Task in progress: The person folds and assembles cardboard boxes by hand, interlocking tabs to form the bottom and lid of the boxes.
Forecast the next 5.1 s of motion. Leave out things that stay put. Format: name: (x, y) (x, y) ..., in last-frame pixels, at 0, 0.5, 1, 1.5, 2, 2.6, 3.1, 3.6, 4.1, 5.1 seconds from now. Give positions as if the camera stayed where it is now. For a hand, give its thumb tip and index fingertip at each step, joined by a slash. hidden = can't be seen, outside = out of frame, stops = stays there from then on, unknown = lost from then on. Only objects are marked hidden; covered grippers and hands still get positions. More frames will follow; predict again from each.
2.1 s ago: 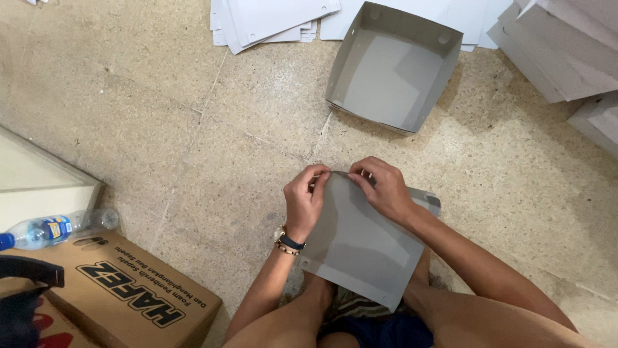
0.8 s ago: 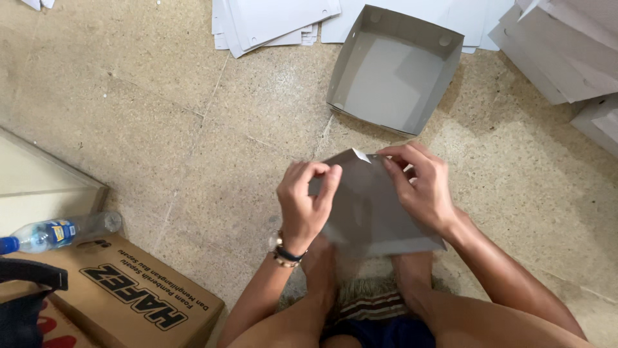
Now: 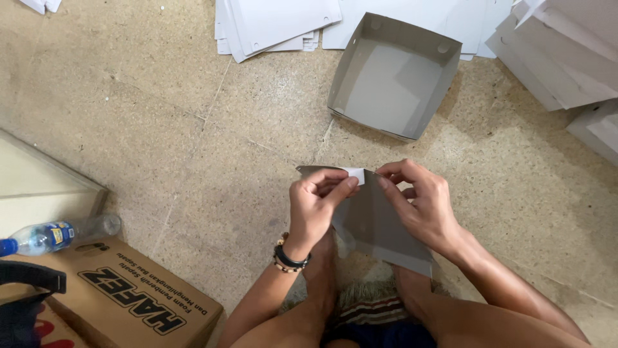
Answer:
shallow cardboard box lid, white outside and grey inside: (369, 217) (332, 181) (319, 183) (315, 182) (313, 190) (307, 164) (308, 166) (306, 169) (308, 171) (317, 160)
left hand: (356, 180)/(349, 176) (365, 183)/(360, 182) (366, 187)/(358, 189) (364, 189)/(357, 192) (363, 189)/(361, 190) (361, 189)/(356, 184) (362, 189)/(357, 184) (362, 188)/(359, 184) (362, 187)/(359, 186) (366, 183)/(356, 173)
right hand: (383, 181)/(381, 172) (388, 184)/(387, 180) (375, 188)/(377, 183) (372, 190)/(374, 184) (371, 191)/(371, 182) (368, 197)/(360, 180) (368, 204)/(360, 179) (365, 206)/(358, 179) (372, 183)/(370, 176) (378, 210)/(371, 175)

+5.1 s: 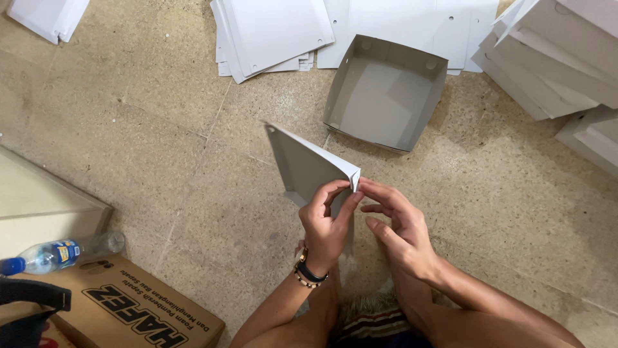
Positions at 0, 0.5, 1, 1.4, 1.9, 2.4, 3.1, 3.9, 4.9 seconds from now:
shallow cardboard box lid, white outside and grey inside: (311, 172) (309, 154) (311, 164) (319, 190) (306, 188) (304, 204) (293, 199) (317, 154) (320, 159)
left hand: (358, 193)/(348, 184) (353, 185)/(349, 179) (341, 214)/(343, 218) (305, 252)/(311, 261) (327, 241)/(323, 221) (354, 243)/(349, 246) (337, 226)/(335, 221) (340, 213)/(337, 206) (350, 215)/(352, 210)
right hand: (370, 219)/(363, 185) (363, 230)/(360, 189) (363, 221)/(366, 186) (374, 193)/(383, 173) (356, 217)/(366, 196) (354, 225)/(354, 228) (348, 224)/(350, 207) (344, 212)/(353, 190) (352, 210)/(357, 198)

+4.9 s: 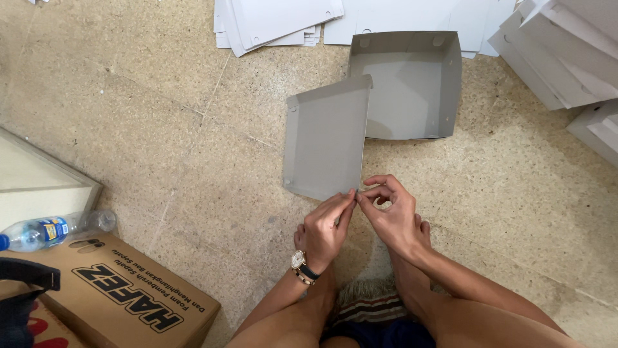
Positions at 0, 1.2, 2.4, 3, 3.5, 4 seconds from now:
shallow cardboard box lid, white outside and grey inside: (326, 140) (317, 148) (339, 183) (334, 163) (318, 161) (316, 165)
left hand: (356, 201)/(359, 195) (350, 207)/(352, 197) (379, 249)/(377, 234) (379, 229)/(370, 193) (340, 210)/(346, 212) (354, 214)/(353, 214)
right hand: (358, 196)/(363, 183) (342, 232)/(348, 187) (390, 181)/(391, 172) (378, 195)/(381, 182) (372, 199)/(372, 194) (363, 212)/(363, 202)

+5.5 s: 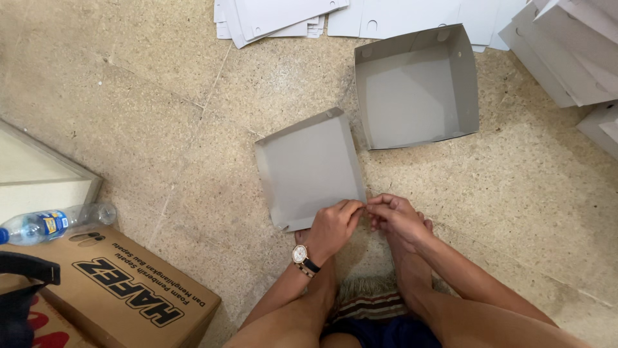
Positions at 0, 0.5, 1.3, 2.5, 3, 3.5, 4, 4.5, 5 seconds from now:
shallow cardboard box lid, white outside and grey inside: (310, 171) (308, 158) (306, 154) (308, 154) (308, 153) (308, 155) (310, 157) (308, 160) (303, 167)
left hand: (362, 213)/(362, 208) (360, 192)/(361, 193) (359, 188)/(360, 187) (359, 187)/(362, 184) (359, 186)/(362, 184) (359, 190)/(364, 186) (363, 195)/(369, 188) (360, 198)/(361, 198) (284, 232)/(290, 227)
right hand: (367, 207)/(366, 205) (364, 202)/(362, 195) (369, 192)/(366, 188) (367, 189)/(366, 186) (366, 189)/(366, 187) (367, 188)/(367, 185) (369, 190)/(365, 188) (387, 199)/(372, 197) (370, 184)/(377, 166)

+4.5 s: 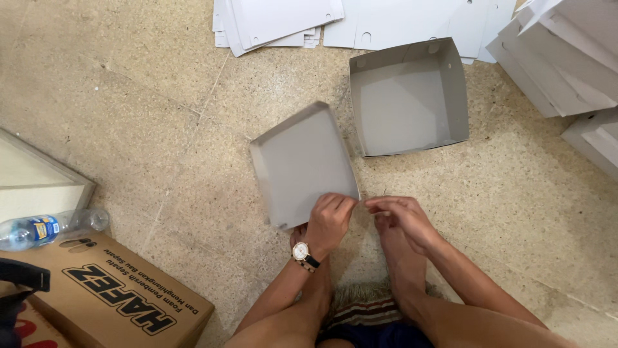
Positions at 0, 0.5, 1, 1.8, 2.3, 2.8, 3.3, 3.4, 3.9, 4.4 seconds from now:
shallow cardboard box lid, white outside and grey inside: (304, 165) (299, 173) (283, 174) (287, 176) (287, 177) (285, 175) (281, 175) (283, 170) (344, 126) (444, 88)
left hand: (355, 203)/(356, 203) (279, 238)/(286, 232) (336, 210)/(333, 209) (337, 217)/(335, 212) (336, 211)/(334, 202) (338, 214)/(334, 204) (331, 209)/(330, 200) (327, 209)/(328, 198) (280, 204)/(273, 170) (412, 167)/(389, 131)
right hand: (382, 204)/(366, 202) (365, 190)/(371, 173) (350, 202)/(347, 195) (344, 206)/(341, 206) (339, 207)/(337, 208) (338, 208)/(330, 209) (344, 208)/(332, 206) (352, 206)/(340, 203) (413, 179)/(411, 142) (501, 101)/(509, 77)

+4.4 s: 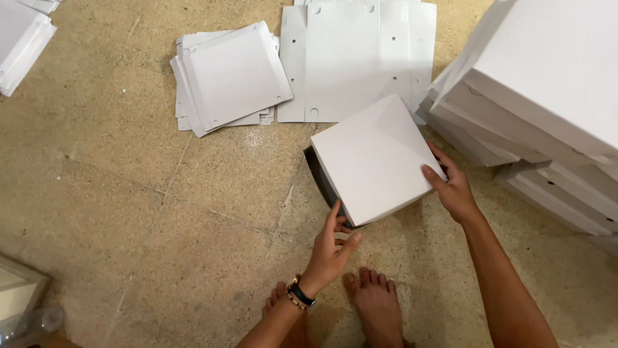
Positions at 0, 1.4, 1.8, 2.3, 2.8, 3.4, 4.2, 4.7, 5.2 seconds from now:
shallow cardboard box lid, white outside and grey inside: (377, 159) (362, 173) (358, 194) (357, 199) (359, 216) (352, 227) (350, 239) outside outside
deep cardboard box bottom, grey inside: (367, 170) (363, 174) (359, 195) (357, 201) (359, 216) (354, 228) (350, 238) outside outside
left hand: (358, 234)/(336, 201) (330, 211)/(319, 207) (331, 235)/(312, 220) (316, 174)/(301, 163) (318, 220)/(301, 197) (338, 195)/(325, 170) (340, 201)/(320, 173) (368, 298)/(369, 277) (361, 317)/(347, 306)
right hand: (425, 167)/(430, 144) (408, 194)/(414, 194) (402, 217)/(412, 210) (391, 159)/(398, 153) (379, 167)/(384, 153) (355, 173)/(356, 163) (374, 220)/(377, 199) outside outside

